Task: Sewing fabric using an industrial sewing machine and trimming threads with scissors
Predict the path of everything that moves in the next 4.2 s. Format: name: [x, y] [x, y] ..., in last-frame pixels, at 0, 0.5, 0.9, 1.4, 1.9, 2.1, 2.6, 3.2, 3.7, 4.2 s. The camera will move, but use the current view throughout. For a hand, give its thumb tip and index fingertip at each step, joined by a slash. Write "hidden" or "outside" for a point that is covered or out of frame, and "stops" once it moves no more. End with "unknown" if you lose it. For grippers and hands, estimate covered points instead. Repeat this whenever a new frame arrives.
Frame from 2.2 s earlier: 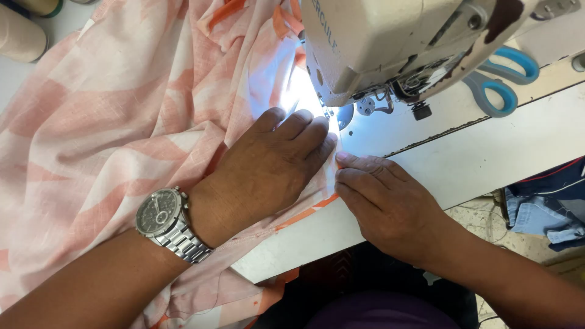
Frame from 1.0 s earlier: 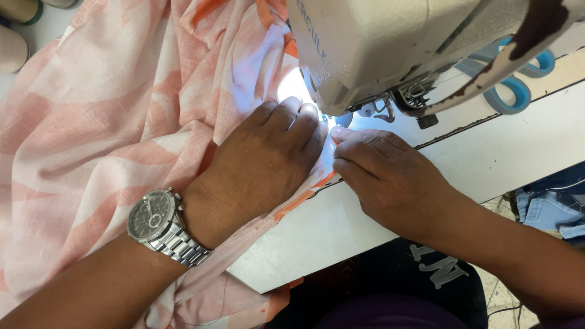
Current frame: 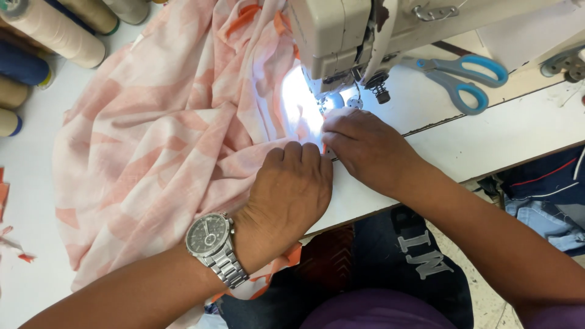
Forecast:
pink, orange and white patterned fabric: [183, 142] [177, 134] [174, 133] [180, 130] [181, 128] [183, 130] [191, 116] [191, 117] [184, 123] [178, 127]
left hand: [319, 171]/[312, 171] [319, 171]/[319, 169] [313, 139]/[299, 140] [314, 138]/[318, 129] [312, 135]/[312, 130] [309, 130]/[304, 137] [323, 125]/[308, 140] [322, 126]/[319, 135] [312, 129]/[313, 125] [320, 138]/[307, 140]
right hand: [327, 140]/[325, 137] [330, 153]/[327, 148] [328, 154]/[322, 153] [333, 154]/[323, 153] [339, 153]/[327, 153] [340, 152]/[327, 154] [342, 153]/[328, 152] [340, 151]/[329, 152] [339, 152]/[330, 158] [342, 151]/[327, 151]

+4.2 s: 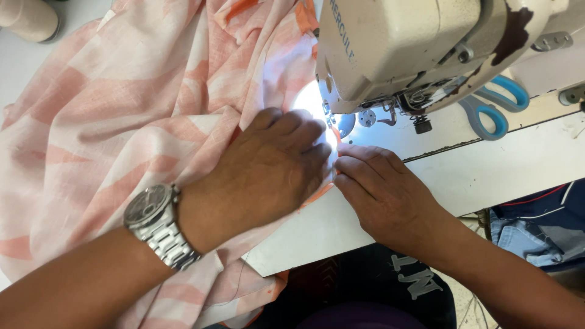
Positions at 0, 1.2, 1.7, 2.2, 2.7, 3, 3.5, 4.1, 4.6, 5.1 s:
pink, orange and white patterned fabric: [155, 137] [162, 164] [165, 162] [166, 155] [161, 145] stops
left hand: [331, 161]/[314, 160] [325, 186]/[326, 177] [328, 184]/[327, 177] [327, 184]/[327, 176] [326, 184]/[327, 168] [325, 179]/[327, 164] [322, 177]/[331, 152] [323, 169]/[328, 153] [304, 180]/[304, 162] [307, 196]/[307, 171]
right hand: [354, 177]/[335, 174] [363, 170]/[351, 171] [356, 172]/[341, 162] [339, 195]/[339, 163] [331, 196]/[340, 161] [332, 197]/[338, 160] [333, 199]/[341, 161] [333, 200]/[335, 158] [332, 197]/[337, 167] [336, 204]/[335, 175]

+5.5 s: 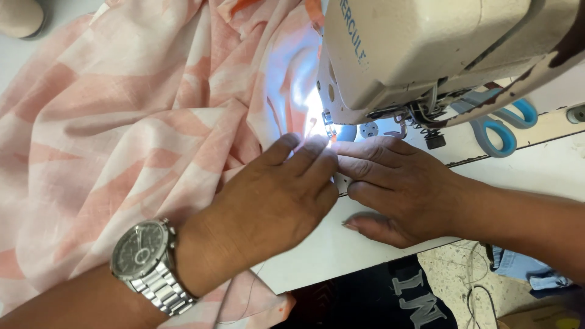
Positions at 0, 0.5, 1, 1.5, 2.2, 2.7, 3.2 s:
pink, orange and white patterned fabric: [151, 142] [155, 146] [157, 139] [161, 145] [157, 148] [152, 155] [147, 157]
left hand: [330, 187]/[324, 186] [322, 170]/[322, 147] [327, 172]/[328, 153] [329, 170]/[320, 164] [332, 166]/[320, 170] [335, 167]/[322, 165] [311, 169]/[317, 170]
right hand: [347, 222]/[349, 191] [347, 221]/[356, 193] [348, 219]/[360, 190] [349, 215]/[357, 185] [349, 210]/[361, 178] [387, 209]/[392, 171] outside

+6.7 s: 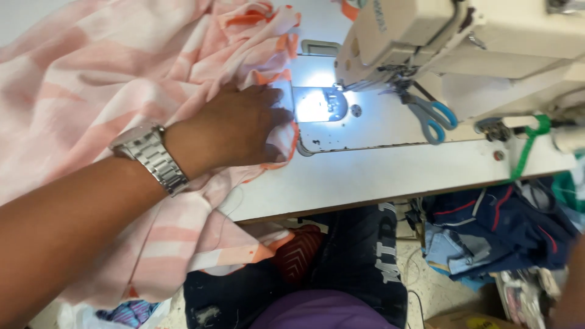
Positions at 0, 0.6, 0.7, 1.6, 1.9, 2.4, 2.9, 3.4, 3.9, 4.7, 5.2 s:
pink, orange and white patterned fabric: [151, 110] [141, 128] [144, 128] [147, 132] [143, 134] [145, 132] [139, 131] [147, 116] [151, 115] [153, 111] [151, 119]
blue and grey scissors: [424, 110] hidden hidden [398, 148] [390, 142] [385, 144] [398, 159] [392, 170] [380, 166] [380, 173] [411, 150]
left hand: [282, 153]/[289, 113] [297, 129]/[298, 124] [301, 131]/[302, 129] [324, 119]/[313, 135] [326, 120]/[310, 135] [323, 124]/[315, 137] [300, 149]/[309, 119] [291, 147]/[289, 138] [292, 146]/[293, 143] [288, 135]/[285, 126] [309, 114]/[304, 104]

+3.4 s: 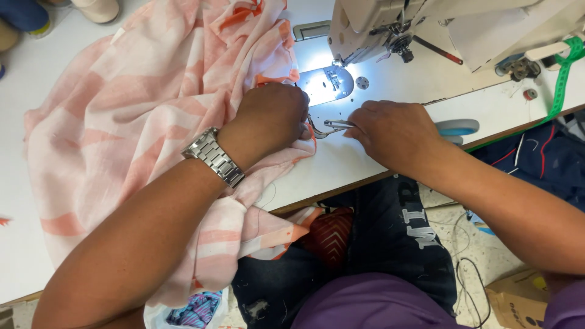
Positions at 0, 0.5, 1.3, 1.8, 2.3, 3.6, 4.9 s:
pink, orange and white patterned fabric: [165, 128] [168, 126] [169, 122] [167, 128] [172, 163] hidden outside
blue and grey scissors: [407, 128] [393, 126] [394, 133] [423, 104] [428, 107] stops
left hand: [301, 129]/[298, 120] [302, 127]/[303, 125] [296, 118]/[292, 110] [311, 92]/[303, 82] [279, 161]/[272, 150] unknown
right hand: [353, 127]/[357, 124] [335, 126]/[337, 123] [339, 133]/[341, 132] [359, 109]/[358, 93] [289, 112]/[282, 112] unknown

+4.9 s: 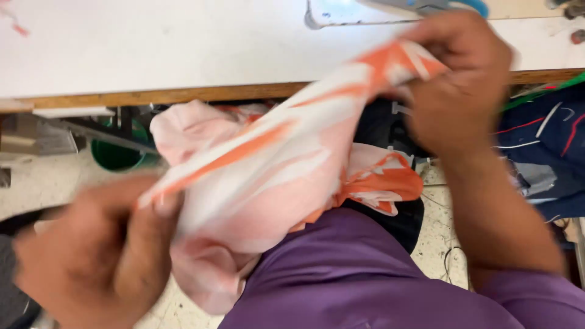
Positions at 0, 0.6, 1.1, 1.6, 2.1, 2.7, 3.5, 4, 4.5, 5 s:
pink, orange and white patterned fabric: [279, 174] [261, 161] [244, 153] [231, 170] [244, 169] [217, 174] [218, 170] [214, 170] stops
blue and grey scissors: [430, 5] [419, 7] [477, 15] [467, 18] [441, 27] hidden hidden hidden hidden hidden
thin dark blade with red end: outside outside [409, 69] [352, 175] [330, 176] [278, 209] [272, 210] [270, 212] [263, 215] [260, 219]
left hand: [180, 187]/[181, 180] [270, 176]/[277, 189] [264, 186]/[257, 202] [271, 201]/[268, 216] [261, 210]/[270, 220] [255, 208]/[270, 216] [258, 208]/[273, 211] [254, 209]/[267, 214] [251, 209]/[261, 214] [252, 215]/[263, 223]
right hand: [386, 66]/[391, 54] [421, 12]/outside outside [366, 189]/[362, 156] [340, 179]/[338, 173] [305, 219]/[296, 197] [299, 222]/[293, 201] [296, 225]/[290, 203] [290, 226]/[284, 206] [290, 233]/[285, 213]

